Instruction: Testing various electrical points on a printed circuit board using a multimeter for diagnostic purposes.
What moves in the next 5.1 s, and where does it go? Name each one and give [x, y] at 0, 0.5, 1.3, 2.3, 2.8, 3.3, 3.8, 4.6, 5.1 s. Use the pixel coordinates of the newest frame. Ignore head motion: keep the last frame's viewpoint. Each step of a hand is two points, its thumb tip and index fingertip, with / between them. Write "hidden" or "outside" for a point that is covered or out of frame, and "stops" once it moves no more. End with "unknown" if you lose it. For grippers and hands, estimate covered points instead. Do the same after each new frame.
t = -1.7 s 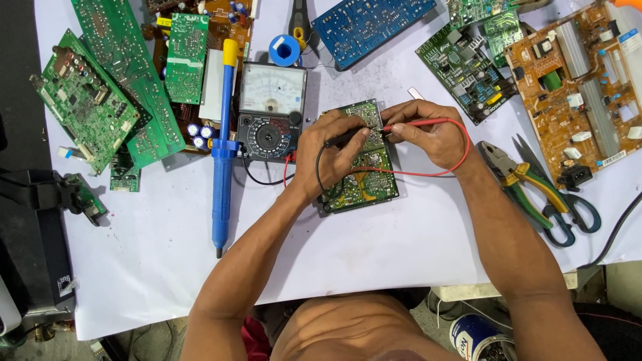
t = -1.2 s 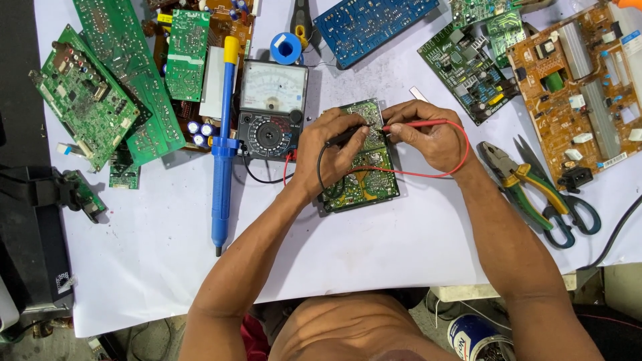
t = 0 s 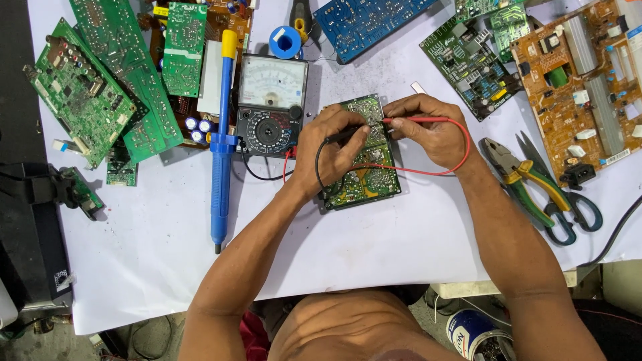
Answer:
left hand: [366, 122]/[366, 122] [367, 127]/[366, 128] [366, 125]/[365, 128] [368, 125]/[368, 123] [366, 121]/[365, 118] [359, 119]/[361, 116] [361, 118]/[362, 112] stops

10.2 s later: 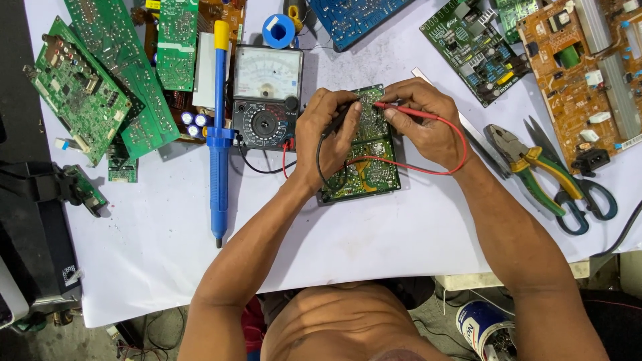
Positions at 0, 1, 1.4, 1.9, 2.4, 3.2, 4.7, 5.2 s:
red multimeter probe: [407, 110] [411, 106] [415, 103] [415, 102] [415, 104] [419, 105] [418, 99] [418, 107]
left hand: [357, 104]/[356, 98] [363, 106]/[364, 104] [364, 107]/[366, 105] [365, 110]/[367, 110] [372, 114]/[370, 113] [371, 118]/[369, 115] [365, 110]/[366, 109] [366, 111]/[366, 108]

